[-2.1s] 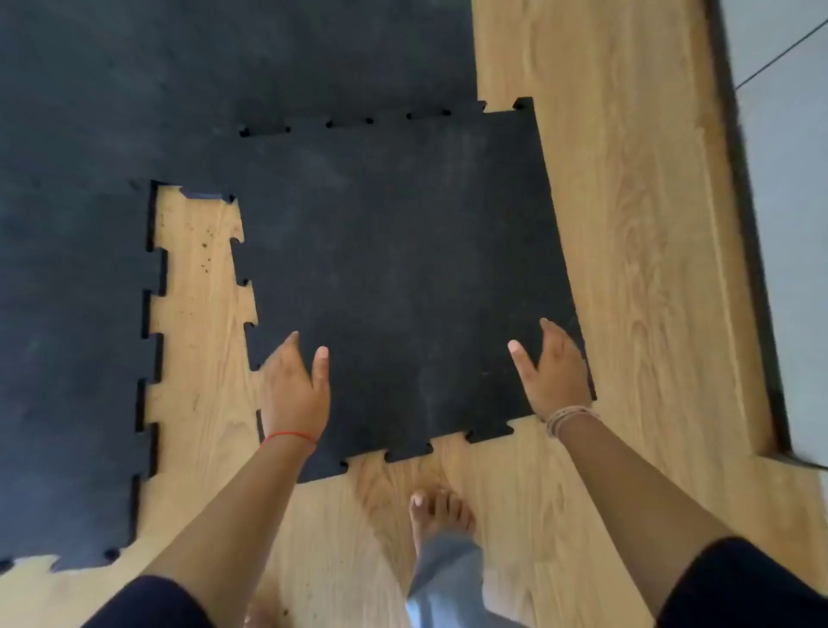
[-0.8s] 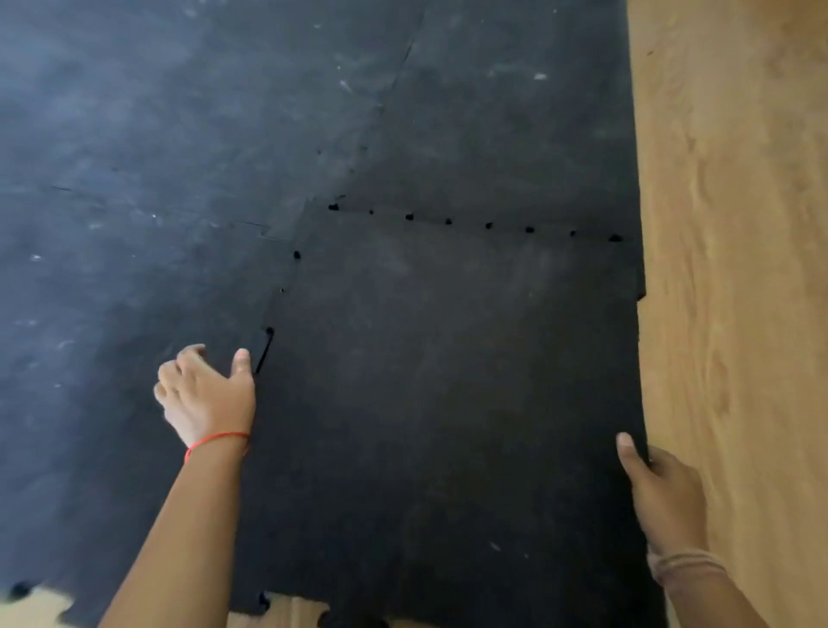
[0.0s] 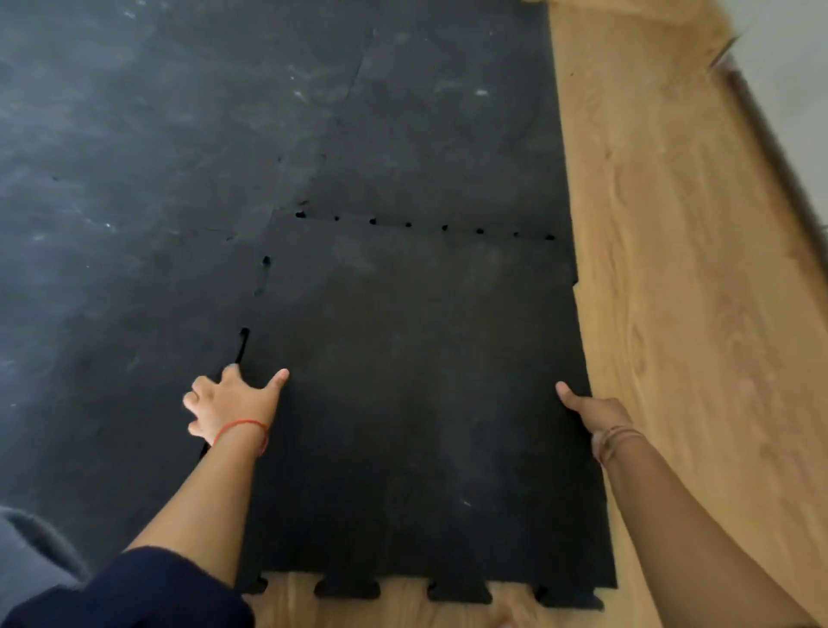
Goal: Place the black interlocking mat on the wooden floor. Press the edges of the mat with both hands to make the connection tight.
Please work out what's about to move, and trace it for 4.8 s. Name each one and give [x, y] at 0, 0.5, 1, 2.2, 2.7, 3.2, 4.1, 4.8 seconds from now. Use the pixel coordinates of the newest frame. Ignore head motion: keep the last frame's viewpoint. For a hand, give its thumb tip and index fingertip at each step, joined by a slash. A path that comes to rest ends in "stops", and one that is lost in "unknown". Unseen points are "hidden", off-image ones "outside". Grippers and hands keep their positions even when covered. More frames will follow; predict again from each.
black interlocking mat tile: [420, 385] [410, 409] [415, 404] [417, 435] [374, 428] [366, 419] [354, 451] [363, 444]
left hand: [281, 366]/[233, 369] [271, 368]/[206, 365] [274, 380]/[217, 387] [265, 403]/[213, 412] [213, 472]/[162, 487] [201, 538]/[139, 540] [215, 574]/[174, 559] [242, 546]/[208, 516]
right hand: [551, 382]/[583, 413] [544, 417]/[582, 436] [526, 413]/[589, 422] [544, 445]/[595, 442] [212, 406]/[194, 360] [227, 443]/[259, 412] [227, 500]/[227, 442] [240, 531]/[222, 424]

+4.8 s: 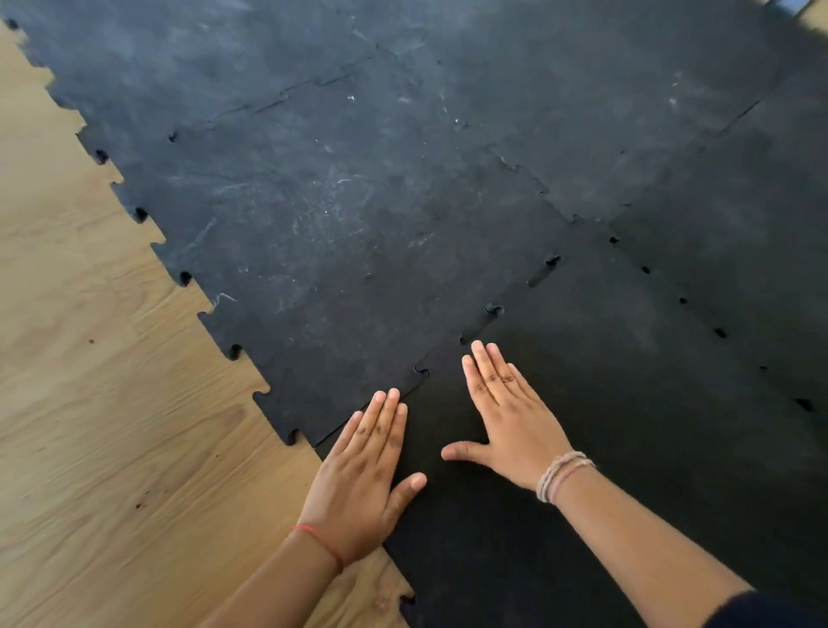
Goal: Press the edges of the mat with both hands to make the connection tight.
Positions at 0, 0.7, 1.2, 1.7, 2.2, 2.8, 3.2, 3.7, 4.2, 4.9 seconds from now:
black interlocking mat tile: [608, 482] [597, 471] [587, 463] [603, 446] [598, 446] [598, 455] [601, 455] [604, 460] [597, 459] [599, 439]
left hand: [422, 464]/[397, 410] [480, 398]/[451, 360] [484, 392]/[461, 358] [531, 344]/[515, 305] [538, 359]/[526, 306] [494, 378]/[471, 340] [488, 373]/[460, 337] [478, 376]/[446, 346] [532, 346]/[525, 295] [536, 340]/[510, 308]
right hand: [439, 454]/[468, 349] [496, 408]/[539, 322] [511, 369]/[530, 300] [544, 330]/[559, 290] [553, 326]/[577, 288] [519, 343]/[526, 294] [517, 347]/[524, 292] [503, 369]/[513, 284] [521, 381]/[545, 283] [541, 338]/[562, 245]

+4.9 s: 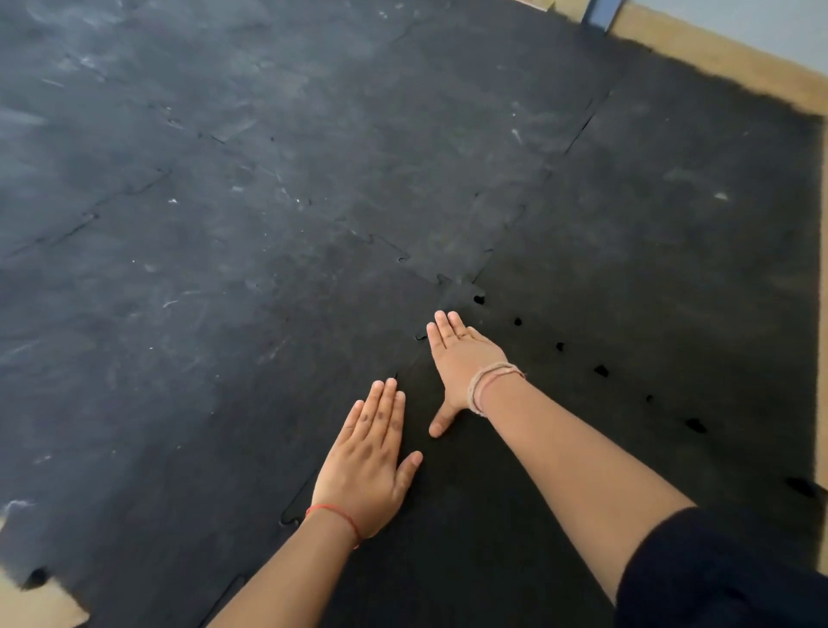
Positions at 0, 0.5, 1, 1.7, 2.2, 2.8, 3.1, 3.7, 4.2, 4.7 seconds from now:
black interlocking mat tile: [505, 537] [502, 540] [504, 523] [496, 495] [508, 492] [517, 509] [520, 500] [511, 499] [510, 498] [535, 513]
left hand: [415, 440]/[389, 400] [416, 442]/[390, 397] [427, 423]/[400, 385] [467, 353]/[453, 308] [481, 341]/[467, 302] [496, 382]/[472, 326] [492, 375]/[476, 318] [480, 347]/[469, 305] [427, 404]/[405, 374] [530, 382]/[520, 329]
right hand: [427, 427]/[430, 315] [434, 412]/[461, 306] [433, 405]/[460, 303] [449, 402]/[491, 300] [508, 375]/[539, 355] [499, 380]/[540, 316] [497, 374]/[520, 325] [473, 401]/[510, 332] [455, 347]/[466, 305] [535, 397]/[557, 354]

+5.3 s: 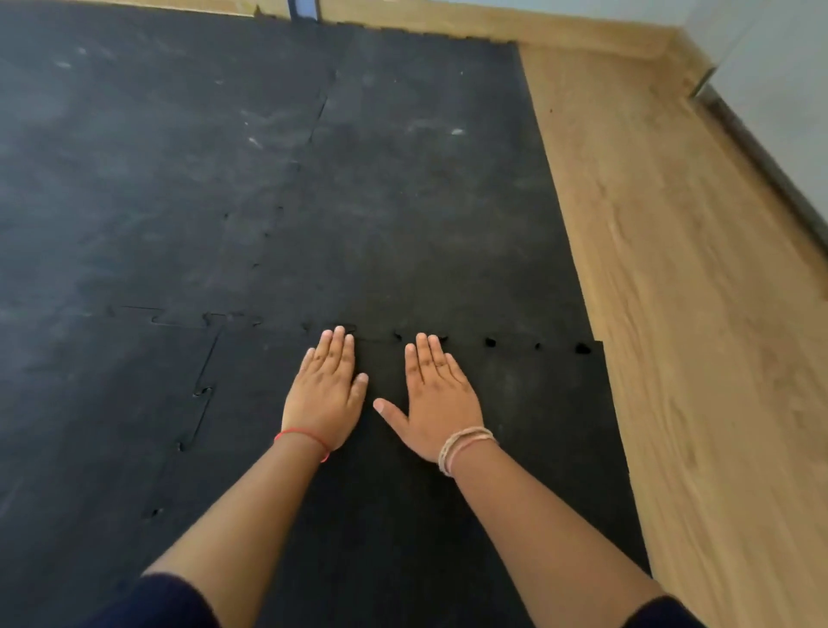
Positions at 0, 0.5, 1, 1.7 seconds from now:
left hand: [360, 365]/[346, 323] [401, 372]/[385, 333] [450, 381]/[435, 336] [524, 402]/[501, 346]
right hand: [378, 394]/[413, 337] [437, 408]/[469, 350] [462, 401]/[504, 344] [518, 425]/[583, 344]

